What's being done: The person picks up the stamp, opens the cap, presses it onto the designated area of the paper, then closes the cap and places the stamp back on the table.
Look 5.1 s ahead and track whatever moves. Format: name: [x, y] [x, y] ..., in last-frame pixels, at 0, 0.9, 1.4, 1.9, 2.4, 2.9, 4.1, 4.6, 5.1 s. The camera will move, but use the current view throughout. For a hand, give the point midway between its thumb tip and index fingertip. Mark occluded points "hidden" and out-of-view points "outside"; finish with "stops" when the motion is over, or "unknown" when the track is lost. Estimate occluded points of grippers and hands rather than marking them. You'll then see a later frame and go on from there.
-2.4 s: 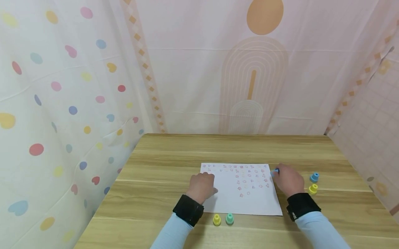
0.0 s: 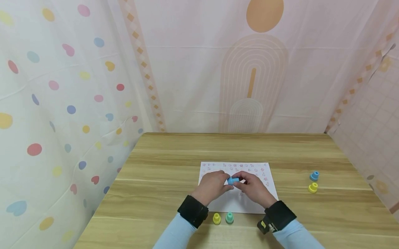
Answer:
blue stamp: [234, 181] [245, 174] [253, 173] [255, 179] [256, 186] stops
right hand: [222, 180] [234, 173] [242, 171] [244, 177] [246, 188] stops

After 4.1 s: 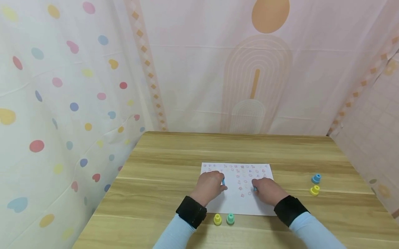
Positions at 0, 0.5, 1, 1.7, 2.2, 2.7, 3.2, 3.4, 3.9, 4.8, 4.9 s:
blue stamp: [255, 190] [254, 189] [255, 189] [255, 188] [259, 179] [251, 178] [241, 179] [238, 180] [235, 181] [236, 181] [239, 180]
blue stamp cap: [224, 183] [224, 182] [224, 183] [224, 181] [224, 182] [226, 181] [228, 180] [229, 180] [230, 181] [232, 181] [235, 179]
right hand: [244, 189] [243, 189] [244, 189] [244, 188] [247, 180] [240, 176] [231, 179] [228, 180] [225, 181] [226, 181] [229, 179]

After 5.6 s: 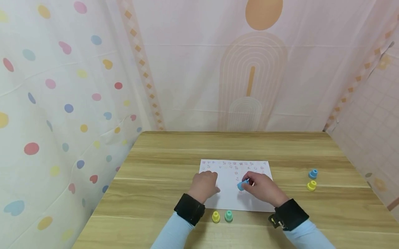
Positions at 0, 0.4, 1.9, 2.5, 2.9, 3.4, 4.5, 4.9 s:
blue stamp: [243, 185] [241, 204] [243, 216] stops
blue stamp cap: [240, 187] [240, 207] [243, 219] stops
right hand: [232, 184] [230, 205] [244, 195] [278, 170] [301, 163] [304, 165] [304, 170] [301, 166]

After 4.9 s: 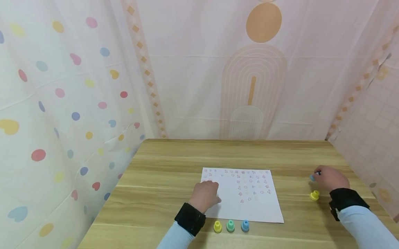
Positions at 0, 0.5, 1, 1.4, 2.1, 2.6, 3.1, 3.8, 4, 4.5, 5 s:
blue stamp: [314, 176] [299, 170] [287, 176] [281, 180] [259, 186] [248, 187] [240, 189] [237, 191] [237, 191] [242, 187] [250, 184]
blue stamp cap: [312, 178] [295, 172] [283, 177] [277, 180] [255, 186] [244, 187] [236, 190] [234, 191] [233, 191] [228, 189] [227, 188]
left hand: [209, 195] [210, 195] [211, 195] [211, 194] [214, 192] [218, 190] [225, 189] [225, 194] [225, 194] [221, 191] [219, 191]
right hand: [304, 174] [287, 170] [275, 175] [270, 179] [250, 184] [238, 186] [229, 188] [226, 190] [227, 189] [231, 186] [239, 182]

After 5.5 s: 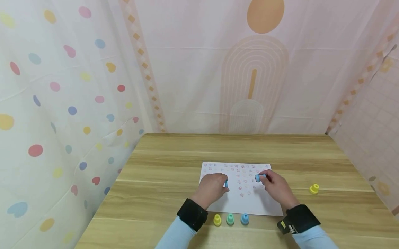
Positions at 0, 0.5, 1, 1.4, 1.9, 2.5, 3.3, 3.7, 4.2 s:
blue stamp: [260, 177] [265, 185] [264, 188] [263, 189] [262, 188] [264, 188] [261, 189] [263, 188] [263, 187]
right hand: [249, 175] [253, 186] stops

